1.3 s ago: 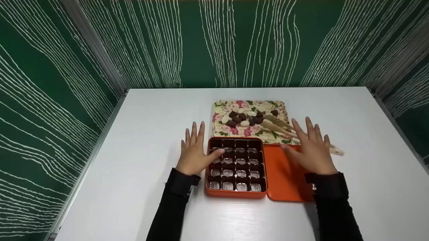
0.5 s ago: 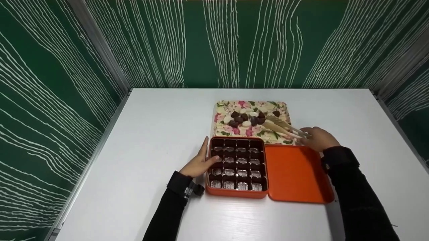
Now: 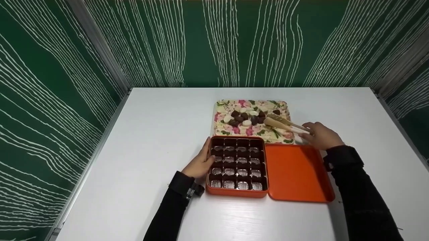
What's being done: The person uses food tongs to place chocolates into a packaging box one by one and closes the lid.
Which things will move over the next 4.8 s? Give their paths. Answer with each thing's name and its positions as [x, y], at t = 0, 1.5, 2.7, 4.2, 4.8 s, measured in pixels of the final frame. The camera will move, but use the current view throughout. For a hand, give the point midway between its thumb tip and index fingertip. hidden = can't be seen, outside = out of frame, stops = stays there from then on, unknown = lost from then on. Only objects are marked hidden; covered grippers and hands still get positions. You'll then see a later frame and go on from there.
wooden food tongs: [299, 130] [253, 143] [297, 131] [300, 138] [298, 135]
small white chocolate: hidden [281, 122] hidden [280, 123] [271, 118]
right hand: [309, 130] [262, 142] [307, 130] [313, 141] [310, 137]

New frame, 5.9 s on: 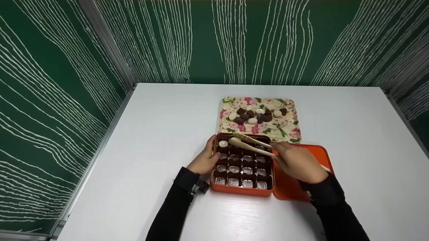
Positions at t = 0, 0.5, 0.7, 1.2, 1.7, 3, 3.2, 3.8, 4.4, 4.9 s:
wooden food tongs: [268, 149] [269, 148] [275, 141] [302, 132] [300, 131] [289, 146] [285, 150] [284, 151] [288, 135] [279, 132]
round swirled white chocolate: [278, 113] [278, 113] [278, 113] [278, 113] [278, 114] [253, 131] [249, 139] [248, 146] stops
right hand: [280, 149] [281, 147] [287, 141] [315, 134] [312, 135] [301, 147] [297, 150] [295, 150] [301, 137] [291, 131]

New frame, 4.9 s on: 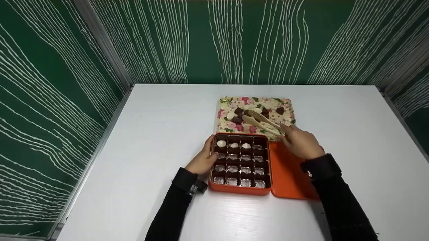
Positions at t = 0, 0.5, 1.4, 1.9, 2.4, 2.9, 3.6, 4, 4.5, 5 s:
wooden food tongs: [276, 131] [276, 132] [276, 134] [283, 135] [293, 147] [300, 153] [298, 151] [300, 133] [293, 121] [291, 122]
oval white chocolate: [250, 120] [250, 120] [248, 122] [253, 119] [255, 132] [260, 140] [259, 146] stops
right hand: [288, 129] [288, 132] [287, 135] [294, 136] [305, 147] [313, 158] [309, 151] [310, 132] [303, 120] [298, 121]

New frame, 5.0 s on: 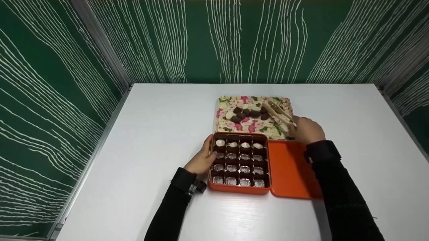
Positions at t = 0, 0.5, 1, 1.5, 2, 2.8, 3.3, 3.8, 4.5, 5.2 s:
wooden food tongs: [290, 120] [291, 122] [288, 124] [270, 138] [258, 153] [256, 157] [264, 147] [277, 121] [256, 122] [253, 121]
square white chocolate: [267, 104] [268, 105] [259, 103] [234, 122] [221, 144] [220, 153] stops
right hand: [297, 120] [298, 122] [299, 123] [282, 140] [270, 154] [267, 157] [274, 146] [287, 121] [265, 121] [262, 119]

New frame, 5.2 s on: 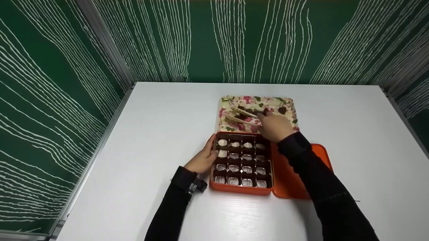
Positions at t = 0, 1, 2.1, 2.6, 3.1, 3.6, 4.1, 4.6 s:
wooden food tongs: [256, 121] [252, 121] [263, 123] [262, 124] [270, 129] [274, 130] [272, 148] [270, 157]
dark brown chocolate: hidden hidden [239, 114] [238, 115] [242, 117] [243, 115] [235, 139] [234, 150]
right hand: [265, 120] [264, 126] [273, 127] [271, 125] [279, 129] [283, 129] [283, 148] [281, 157]

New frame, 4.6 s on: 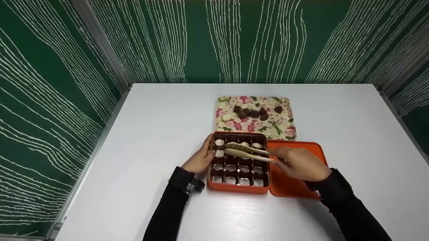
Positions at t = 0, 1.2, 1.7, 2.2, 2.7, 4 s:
wooden food tongs: [267, 156] [258, 127] [254, 123] [253, 122] [263, 125] [286, 159]
oval white chocolate: [227, 117] [227, 117] [227, 117] [227, 115] [231, 111] [245, 154]
right hand: [277, 156] [268, 125] [263, 121] [263, 122] [273, 124] [298, 160]

